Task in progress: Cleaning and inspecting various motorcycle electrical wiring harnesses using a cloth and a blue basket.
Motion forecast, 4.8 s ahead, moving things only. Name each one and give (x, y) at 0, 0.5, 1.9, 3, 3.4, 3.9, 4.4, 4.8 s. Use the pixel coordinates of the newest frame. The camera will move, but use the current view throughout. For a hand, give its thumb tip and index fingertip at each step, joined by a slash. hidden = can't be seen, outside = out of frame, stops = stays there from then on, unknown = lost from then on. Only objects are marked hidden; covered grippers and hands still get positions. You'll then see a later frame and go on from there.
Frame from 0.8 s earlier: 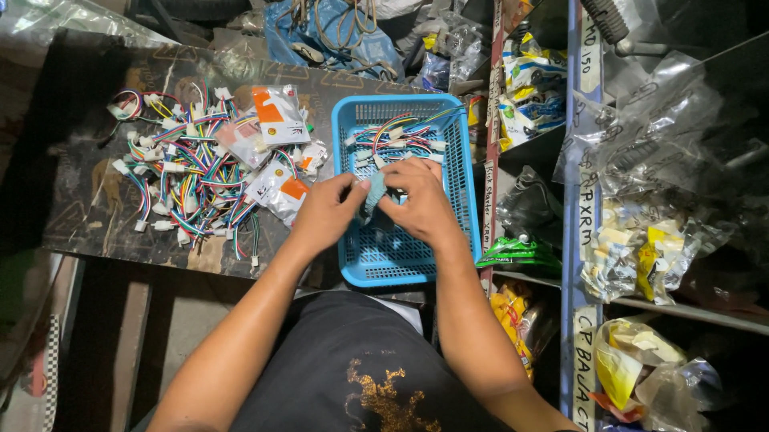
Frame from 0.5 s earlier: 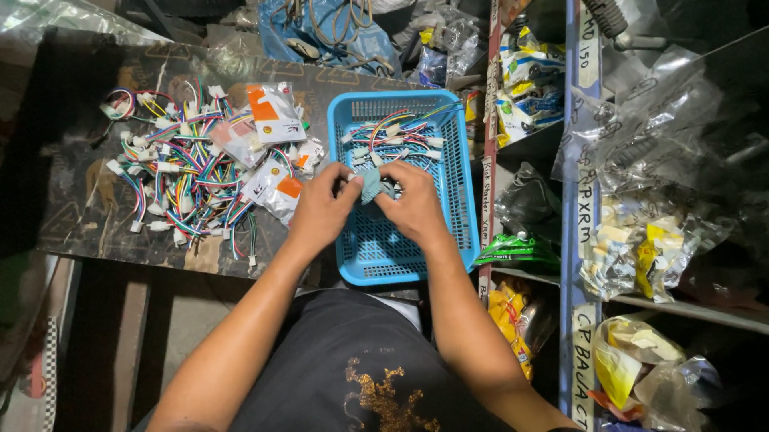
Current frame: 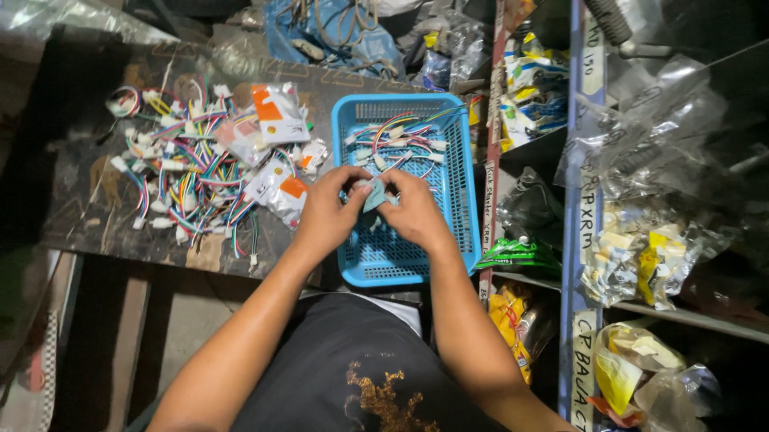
small blue-green cloth: (375, 196) (370, 216) (379, 249) (376, 246) (366, 238) (349, 231) (365, 229) (366, 236)
multicolored wiring harness with white connectors: (362, 186) (357, 199) (370, 232) (365, 237) (351, 229) (339, 217) (357, 216) (363, 213)
left hand: (368, 189)/(365, 177) (363, 212)/(361, 199) (364, 259)/(363, 244) (360, 245)/(360, 235) (351, 236)/(352, 227) (338, 226)/(340, 211) (355, 225)/(348, 233) (360, 220)/(350, 231)
right hand: (377, 200)/(379, 188) (376, 209)/(376, 202) (382, 254)/(378, 241) (382, 247)/(377, 238) (368, 237)/(367, 227) (352, 228)/(351, 211) (366, 224)/(373, 211) (372, 217)/(372, 211)

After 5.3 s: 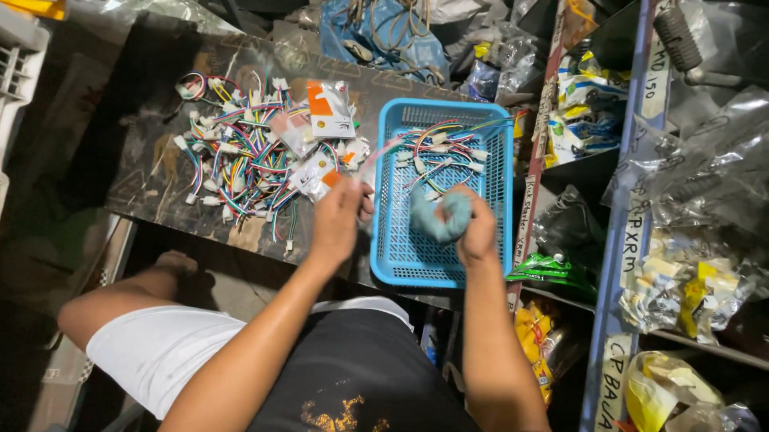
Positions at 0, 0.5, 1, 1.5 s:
small blue-green cloth: (440, 216) (400, 243) (343, 235) (295, 240)
multicolored wiring harness with white connectors: (374, 160) (423, 144) stops
green and red wiring harness with white connectors: (284, 223) (284, 223) (284, 223) (299, 209)
left hand: (355, 182)/(369, 196) (385, 208)/(382, 220) (305, 214)/(302, 215) (281, 217)/(277, 214)
right hand: (468, 194)/(452, 201) (420, 194)/(409, 197) (343, 207)/(332, 205) (285, 216)/(285, 206)

